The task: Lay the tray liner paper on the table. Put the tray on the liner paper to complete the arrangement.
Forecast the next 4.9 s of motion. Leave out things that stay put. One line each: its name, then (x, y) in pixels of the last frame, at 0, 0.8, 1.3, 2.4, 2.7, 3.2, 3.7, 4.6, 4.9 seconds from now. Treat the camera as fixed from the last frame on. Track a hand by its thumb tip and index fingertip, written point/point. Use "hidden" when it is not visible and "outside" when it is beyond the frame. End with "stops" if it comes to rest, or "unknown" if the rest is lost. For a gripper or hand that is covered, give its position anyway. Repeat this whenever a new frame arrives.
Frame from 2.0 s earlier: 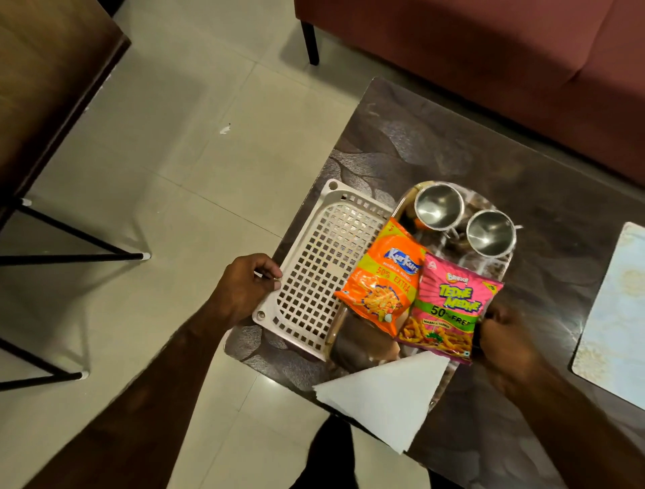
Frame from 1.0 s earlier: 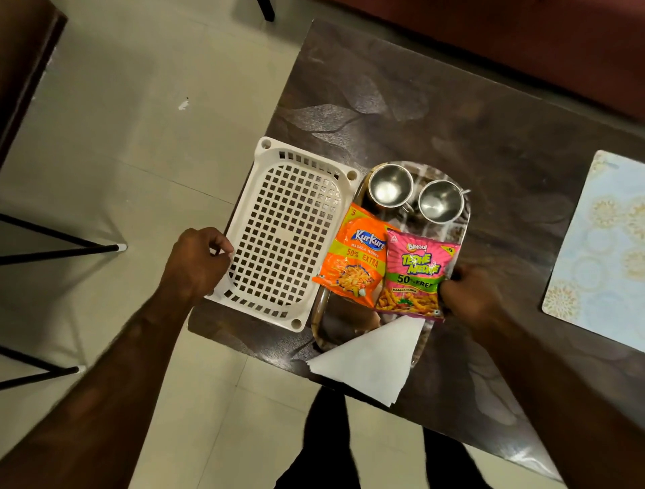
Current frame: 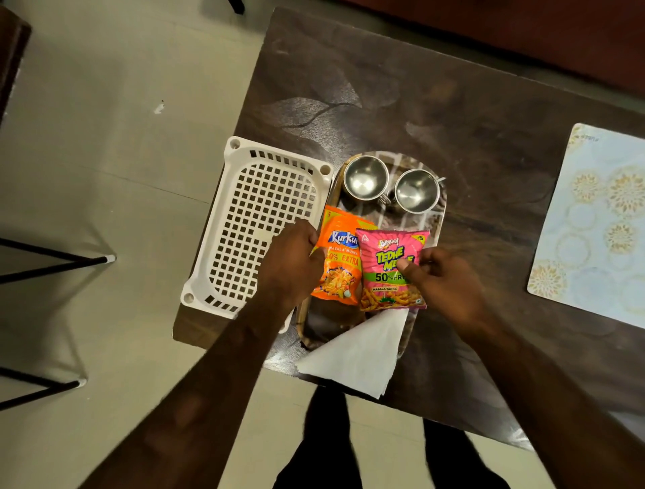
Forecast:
orange Kurkure snack packet: (340, 256) (215, 264) (214, 269) stops
pink Tedhe Medhe snack packet: (391, 269) (276, 274) (283, 276) stops
small steel cup: (366, 177) (366, 177) (378, 179) (244, 180) (237, 182) stops
small steel cup: (417, 191) (417, 191) (417, 191) (290, 200) stops
folded white paper napkin: (363, 353) (363, 353) (363, 353) (363, 353) (363, 353) (372, 371) (366, 355) (364, 348) (359, 343)
left hand: (323, 248)/(313, 242) (189, 258)/(172, 233) (375, 207)/(368, 145) (252, 203)/(234, 157) (232, 204)/(210, 167) (356, 374)/(353, 332) (338, 346)/(331, 330) (345, 350)/(344, 342) (341, 347)/(334, 341)
right hand: (398, 259)/(405, 266) (293, 256)/(317, 273) (407, 223)/(438, 163) (309, 219)/(288, 173) (335, 231)/(325, 188) (376, 357)/(360, 319) (393, 358)/(393, 338) (395, 346)/(391, 337) (388, 339)/(384, 332)

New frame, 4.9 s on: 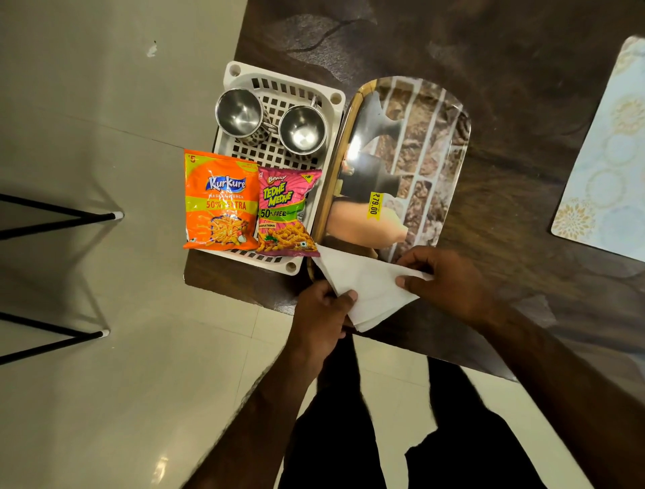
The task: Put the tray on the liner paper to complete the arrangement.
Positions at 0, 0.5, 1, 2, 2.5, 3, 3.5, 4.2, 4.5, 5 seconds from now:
small steel cup: (302, 130) (302, 130) (302, 130) (302, 130) (302, 130) (302, 129) (301, 128) (408, 213) (406, 269) (397, 288)
folded white paper napkin: (371, 285) (369, 285) (414, 150) (436, 107) (421, 108) (424, 114) (419, 115) stops
left hand: (354, 288)/(346, 283) (355, 285)/(344, 279) (397, 165)/(394, 153) (391, 96)/(392, 71) (385, 94)/(384, 79) (369, 80)/(380, 62) (278, 129)/(281, 103) (251, 126)/(252, 91) (249, 144)/(233, 81) (254, 146)/(238, 81)
right hand: (402, 281)/(397, 273) (402, 277)/(397, 266) (446, 157)/(443, 143) (461, 116)/(485, 84) (460, 103)/(459, 87) (463, 114)/(461, 95) (301, 162)/(304, 98) (387, 242)/(402, 184) (388, 292)/(399, 243) (382, 314)/(393, 265)

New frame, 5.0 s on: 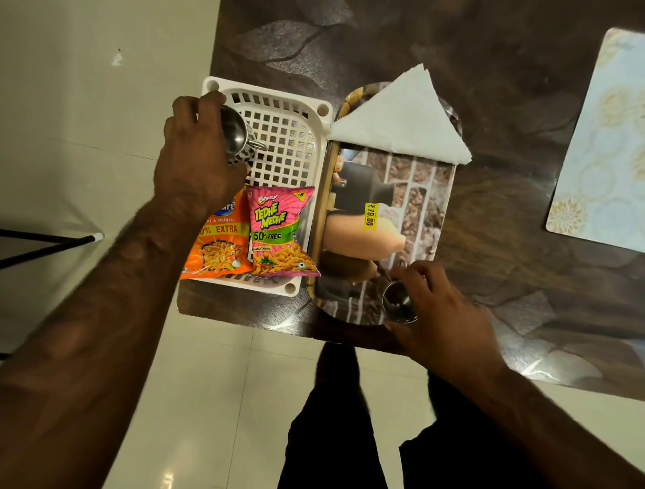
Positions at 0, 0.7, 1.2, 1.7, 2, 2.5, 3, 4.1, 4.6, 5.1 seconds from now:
orange Kurkure snack packet: (222, 239) (222, 239) (222, 239) (222, 239) (222, 239) (222, 239) (222, 239) (222, 239) (222, 239) (213, 223)
pink Tedhe Medhe snack packet: (281, 230) (281, 230) (281, 230) (281, 230) (281, 230) (281, 230) (286, 236) (354, 177) (354, 193) (348, 201)
small steel cup: (231, 131) (352, 277) (354, 284) (347, 283) (355, 283) (359, 289) (350, 292) stops
left hand: (240, 166)/(217, 99) (351, 310)/(361, 252) (350, 312)/(352, 262) (378, 277)/(314, 272) (380, 275)/(319, 265) (355, 309)/(343, 261) (284, 265)/(270, 250) (353, 214)/(324, 187) (357, 218)/(322, 205) (202, 220)/(149, 218)
right hand: (388, 328)/(395, 278) (407, 342)/(418, 266) (448, 327)/(445, 270) (437, 321)/(432, 273) (422, 325)/(418, 272) (403, 325)/(407, 274) (365, 271)/(361, 252) (364, 177)/(373, 150) (361, 189)/(394, 156) (390, 198)/(402, 165)

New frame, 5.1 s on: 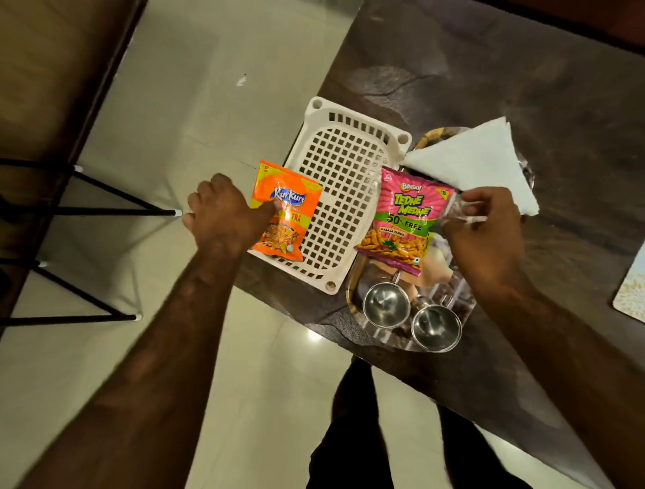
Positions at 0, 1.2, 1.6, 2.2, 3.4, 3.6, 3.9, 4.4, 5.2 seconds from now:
printed oval serving tray: (438, 240) (438, 240) (438, 240) (438, 240) (436, 240) (436, 240) (453, 242) (627, 283) outside
white perforated plastic basket: (333, 194) (333, 194) (333, 194) (319, 205) (298, 217) stops
orange Kurkure snack packet: (284, 210) (471, 250) (450, 249) (467, 247) (449, 267) stops
left hand: (276, 205)/(236, 194) (390, 209)/(391, 202) (310, 256)/(326, 237) (283, 296)/(296, 281) (387, 359)/(378, 337) (394, 353)/(385, 330) (392, 343)/(386, 320) (496, 319)/(504, 277) outside
right hand: (447, 226)/(466, 198) (503, 263)/(505, 253) (481, 256)/(490, 246) (473, 261)/(480, 250) (485, 106)/(482, 119) (470, 109)/(466, 127) (507, 118)/(498, 135) outside outside

